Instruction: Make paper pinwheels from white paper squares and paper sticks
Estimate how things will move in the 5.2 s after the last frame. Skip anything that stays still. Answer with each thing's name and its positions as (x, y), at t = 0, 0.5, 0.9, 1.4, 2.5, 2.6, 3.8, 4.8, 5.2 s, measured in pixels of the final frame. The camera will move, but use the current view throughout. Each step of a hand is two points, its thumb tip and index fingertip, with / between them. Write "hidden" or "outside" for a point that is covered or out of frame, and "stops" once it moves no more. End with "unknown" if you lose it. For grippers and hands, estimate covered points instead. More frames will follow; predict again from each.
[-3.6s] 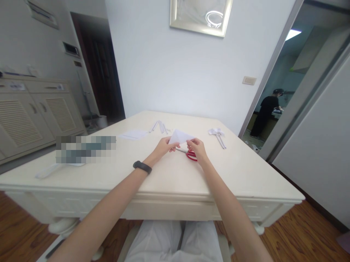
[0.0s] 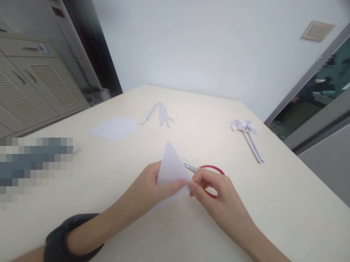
white folded paper triangle: (172, 177) (170, 187) (172, 190) (170, 191) (171, 170) (170, 171) (157, 162) (158, 166) (159, 166)
red-handled scissors: (201, 172) (201, 172) (201, 172) (201, 172) (201, 172) (200, 173) (197, 188) stops
left hand: (190, 179)/(187, 182) (186, 178)/(189, 181) (176, 163)/(185, 174) (169, 153)/(178, 161) (180, 176)/(183, 171) (179, 176)/(183, 172) (175, 160)/(171, 151) (177, 162)/(174, 152) (177, 163)/(173, 152)
right hand: (192, 184)/(193, 195) (194, 190)/(195, 202) (196, 191)/(197, 205) (195, 192)/(197, 206) (211, 172)/(211, 176) (210, 176)/(209, 177) (188, 200)/(199, 203) (185, 196)/(198, 207) (185, 196)/(197, 207)

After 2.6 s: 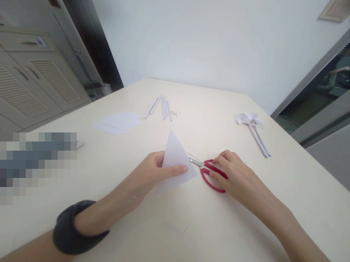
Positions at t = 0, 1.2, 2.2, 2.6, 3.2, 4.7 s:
white folded paper triangle: (174, 164) (161, 156) (163, 160) stops
red-handled scissors: (205, 167) (201, 180) (199, 181) stops
left hand: (184, 170)/(188, 166) (180, 153)/(175, 144) (183, 156)/(178, 145) stops
right hand: (216, 170)/(213, 171) (195, 194)/(206, 197) (191, 190)/(204, 201) (191, 190)/(204, 201) (189, 190)/(205, 201) (189, 187)/(208, 200)

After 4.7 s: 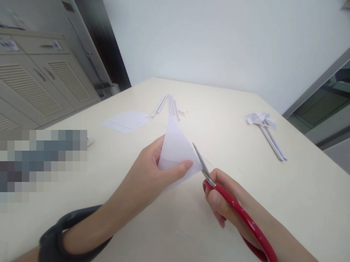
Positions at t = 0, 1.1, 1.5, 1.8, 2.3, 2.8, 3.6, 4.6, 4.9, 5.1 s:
white folded paper triangle: (176, 159) (179, 161) (178, 161) (178, 162) (179, 164) (178, 165) (178, 165) (180, 170) stops
left hand: (194, 157)/(190, 146) (195, 160)/(193, 149) (193, 159)/(193, 150) (192, 157)/(194, 152) (187, 158)/(194, 152) (190, 158)/(193, 158) (192, 155)/(195, 153) (194, 161)/(195, 164) stops
right hand: (203, 191)/(222, 206) (200, 188)/(217, 203) (202, 189)/(217, 204) (202, 187)/(215, 202) (203, 188)/(218, 207) (200, 189)/(221, 205) (201, 188)/(214, 206) (204, 188)/(220, 206) (206, 188)/(217, 203) (207, 189)/(222, 206)

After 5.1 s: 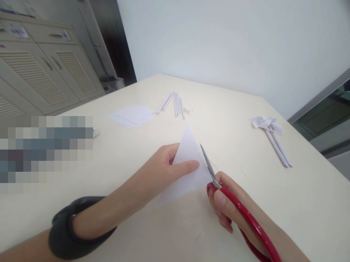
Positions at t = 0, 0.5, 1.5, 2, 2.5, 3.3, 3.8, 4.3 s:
white folded paper triangle: (186, 169) (187, 172) (188, 173) (188, 173) (187, 173) (187, 176) (188, 181) (189, 185)
left hand: (201, 162)/(201, 165) (201, 161)/(201, 163) (201, 162)/(202, 166) (202, 163)/(202, 167) (202, 163)/(202, 166) (199, 154)/(206, 153) (200, 160)/(206, 165) (201, 163)/(209, 163)
right hand: (212, 191)/(226, 209) (208, 190)/(222, 207) (209, 187)/(220, 207) (209, 192)/(219, 209) (207, 187)/(221, 209) (214, 189)/(224, 214) (209, 192)/(227, 209) (212, 190)/(224, 208)

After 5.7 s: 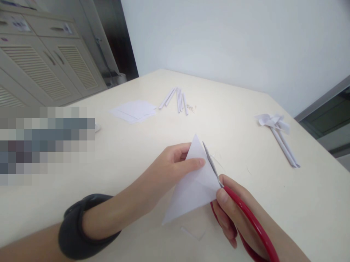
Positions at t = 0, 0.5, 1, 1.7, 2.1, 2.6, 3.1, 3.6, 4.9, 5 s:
white folded paper triangle: (194, 183) (194, 184) (195, 185) (199, 179) (198, 176) (217, 159) (220, 160) (215, 162) (207, 158) (206, 158)
red-handled scissors: (224, 188) (224, 188) (223, 189) (220, 166) (227, 180) stops
left hand: (208, 159)/(212, 163) (209, 160)/(212, 164) (208, 160)/(214, 163) (208, 162)/(217, 160) (211, 176)/(215, 158) (214, 191)/(221, 189) (214, 204)/(216, 202) (214, 195)/(221, 196) (218, 194)/(218, 199) (218, 194)/(219, 196)
right hand: (216, 185)/(233, 212) (210, 190)/(230, 220) (208, 191)/(227, 221) (224, 176)/(223, 171) (226, 170)/(219, 174) (240, 164)/(238, 173) (244, 161)/(242, 171) (239, 162)/(236, 169) (220, 179)/(226, 191) (220, 178)/(225, 191)

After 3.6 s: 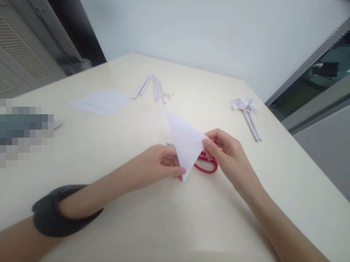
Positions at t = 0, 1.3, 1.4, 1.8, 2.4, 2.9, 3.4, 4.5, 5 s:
white folded paper triangle: (186, 143) (179, 140) (178, 140) (163, 124) (149, 118) (133, 114) (138, 119) (177, 128) (178, 128)
red-handled scissors: (196, 156) (196, 156) (196, 156) (194, 152) (199, 141) (201, 147) (195, 149) (214, 142) (215, 144)
left hand: (187, 170)/(193, 170) (189, 169)/(189, 172) (189, 168)/(190, 170) (183, 146)/(179, 163) (178, 140)/(176, 158) (171, 135)/(169, 155) (172, 142)/(174, 158) unknown
right hand: (207, 140)/(205, 146) (191, 156)/(196, 165) (191, 156)/(195, 165) (203, 155)/(200, 152) (201, 153)/(197, 151) (190, 157)/(200, 160) (189, 161)/(196, 161) (197, 149)/(205, 153) (197, 149)/(207, 151)

